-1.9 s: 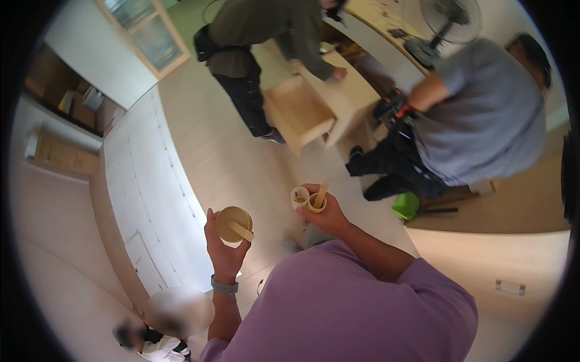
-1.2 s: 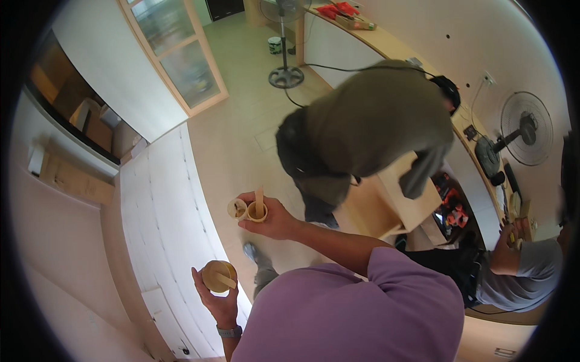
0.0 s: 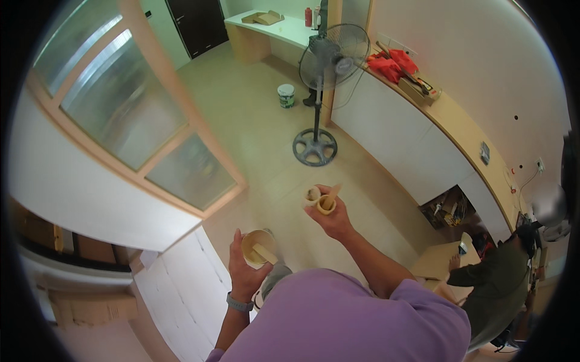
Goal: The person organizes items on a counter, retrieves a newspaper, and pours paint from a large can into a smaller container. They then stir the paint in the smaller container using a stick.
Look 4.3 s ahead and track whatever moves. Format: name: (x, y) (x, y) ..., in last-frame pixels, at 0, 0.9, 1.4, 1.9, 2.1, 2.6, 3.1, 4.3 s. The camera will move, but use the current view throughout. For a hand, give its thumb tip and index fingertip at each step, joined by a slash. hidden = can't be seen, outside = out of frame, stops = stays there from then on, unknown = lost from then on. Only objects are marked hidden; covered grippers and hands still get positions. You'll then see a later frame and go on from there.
paint can with wooden stick: (259, 248) (226, 91) (218, 62) (233, 30) (238, 27) (254, 26) (260, 27) (261, 27)
small plastic cup with stirring stick: (326, 204) (241, 55) (240, 36) (266, 29) stops
small translucent plastic cup: (313, 195) (234, 48) (234, 31) (262, 27) (261, 25) (265, 26) stops
left hand: (270, 261)/(238, 231) (233, 106)/(216, 91) (225, 71)/(210, 67) (236, 40)/(231, 31) (240, 36)/(234, 30) (253, 33)/(255, 26) (256, 34)/(262, 28) (246, 26)/(245, 35)
right hand: (307, 210)/(312, 191) (232, 60)/(236, 55) (232, 40)/(236, 38) (263, 35)/(267, 33) (261, 33)/(265, 32) (263, 34)/(269, 33) (264, 36)/(270, 34) (266, 37)/(278, 33)

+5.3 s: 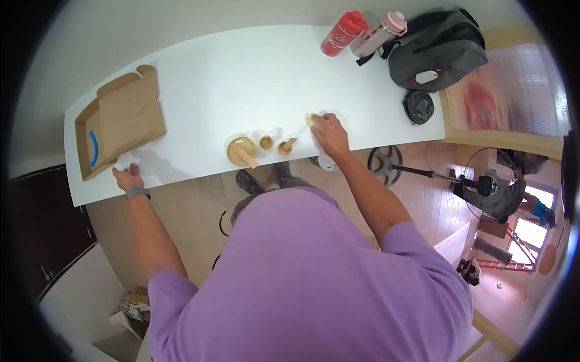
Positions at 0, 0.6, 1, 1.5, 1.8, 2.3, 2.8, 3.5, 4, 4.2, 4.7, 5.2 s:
scrap of masking tape: (313, 121) (353, 102) (347, 97) (321, 217) hidden hidden hidden hidden hidden hidden hidden hidden
left hand: (113, 167)/(119, 169) (219, 228)/(219, 227) (232, 217)/(235, 217) (315, 192)/(330, 191) (334, 214)/(339, 206) (426, 258)/(431, 247) (456, 274)/(456, 266) (428, 300)/(424, 301) (364, 331)/(358, 331) (355, 338)/(351, 337) (323, 335)/(321, 334) (305, 302)/(302, 298)
right hand: (316, 128)/(318, 117) (357, 100)/(349, 93) (350, 93)/(340, 87) (323, 216)/(317, 204) (330, 228)/(334, 215) (431, 266)/(438, 258) (455, 270)/(457, 259) (426, 303)/(424, 297) (345, 336)/(343, 330) (325, 304)/(323, 297) (316, 258)/(321, 250) (396, 241)/(395, 238)

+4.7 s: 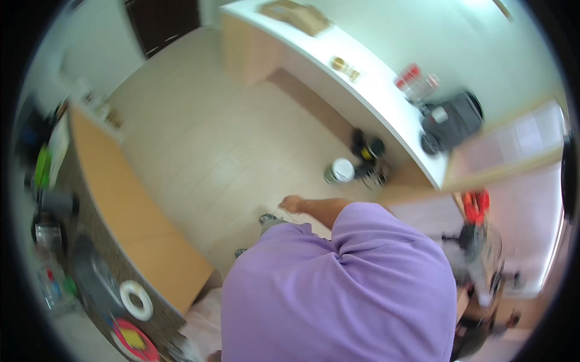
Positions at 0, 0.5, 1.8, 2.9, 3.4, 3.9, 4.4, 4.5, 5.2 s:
black pedestal fan: (478, 249) (478, 249) (471, 254) (464, 242) (469, 257) (472, 251) (467, 238) (468, 237) (459, 227)
left hand: (179, 311)/(176, 312) (212, 247)/(211, 247) (488, 236)/(479, 237) (484, 230)/(479, 224) (482, 252)/(477, 248) (480, 251)/(479, 247) (476, 238)/(476, 235) (476, 239)/(476, 235) (463, 230)/(455, 221)
right hand: (277, 205)/(285, 209) (351, 268)/(350, 270) (377, 312)/(373, 312) (382, 309)/(376, 309) (381, 306)/(375, 305) (380, 303)/(374, 303) (382, 301)/(376, 301) (382, 301)/(376, 300) (392, 292)/(387, 293)

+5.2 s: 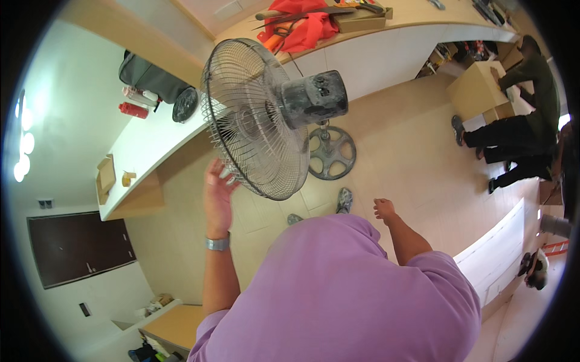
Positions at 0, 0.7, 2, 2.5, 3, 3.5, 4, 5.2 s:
black pedestal fan: (265, 116) (292, 105) (286, 102) hidden hidden hidden hidden hidden
left hand: (210, 175)/(218, 157) (258, 154)/(261, 138) (260, 254)/(272, 251) (208, 250)/(225, 250) (190, 262)/(198, 262) (191, 279)/(197, 279) (149, 285)/(151, 286) (144, 287)/(149, 284)
right hand: (374, 199)/(373, 201) (370, 85)/(367, 77) (250, 199)/(258, 191) (223, 191)/(231, 191) (179, 198)/(183, 196) (170, 213)/(173, 212) (128, 241)/(131, 240) (128, 275)/(130, 273)

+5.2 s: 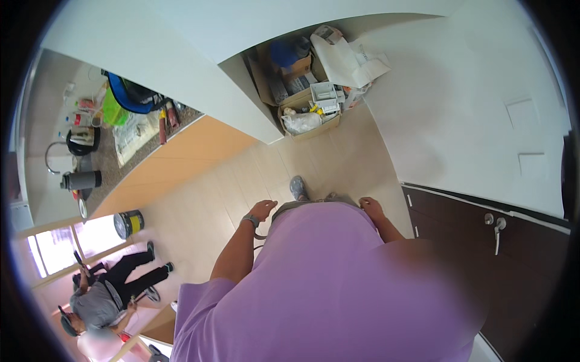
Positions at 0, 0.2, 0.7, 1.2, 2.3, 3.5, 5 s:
small cardboard box with blue bag and roll: (290, 56) (290, 56) (290, 56) (290, 56) hidden (333, 103) (325, 141)
left hand: (277, 202)/(274, 205) (278, 201)/(275, 199) (336, 183)/(334, 196) (351, 174)/(352, 179) (360, 183)/(352, 188) (359, 182)/(354, 188) (350, 177)/(347, 182)
right hand: (365, 200)/(365, 199) (359, 190)/(362, 185) (363, 166)/(367, 165) (376, 127)/(385, 130) (286, 53)/(280, 56) (347, 81)/(345, 83) (289, 88)/(290, 88)

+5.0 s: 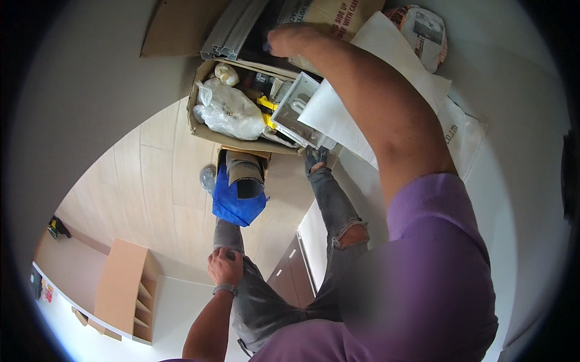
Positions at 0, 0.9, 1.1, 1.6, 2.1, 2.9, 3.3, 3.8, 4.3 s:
folded newspaper: (288, 18) (298, 26) (293, 27) (297, 21) (291, 18) (293, 26) (289, 28) (285, 28) (294, 24)
bundle of gray metal strips: (234, 27) (234, 27) (234, 27) (234, 27) (234, 27) (234, 27) (234, 27) outside (242, 2)
left hand: (236, 254)/(229, 251) (236, 254)/(228, 250) (233, 252)/(225, 248) (232, 251)/(225, 248) (235, 251)/(228, 248) (236, 251)/(228, 248) (231, 239)/(225, 231) (237, 30)/(242, 6) (230, 39)/(234, 7)
right hand: (269, 45)/(274, 43) (292, 44)/(308, 44) (298, 39)/(309, 38) (304, 19)/(304, 25) (282, 9)/(289, 17) (306, 46)/(319, 53) (294, 51)/(320, 43) (305, 52)/(318, 52) (336, 40)/(334, 45)

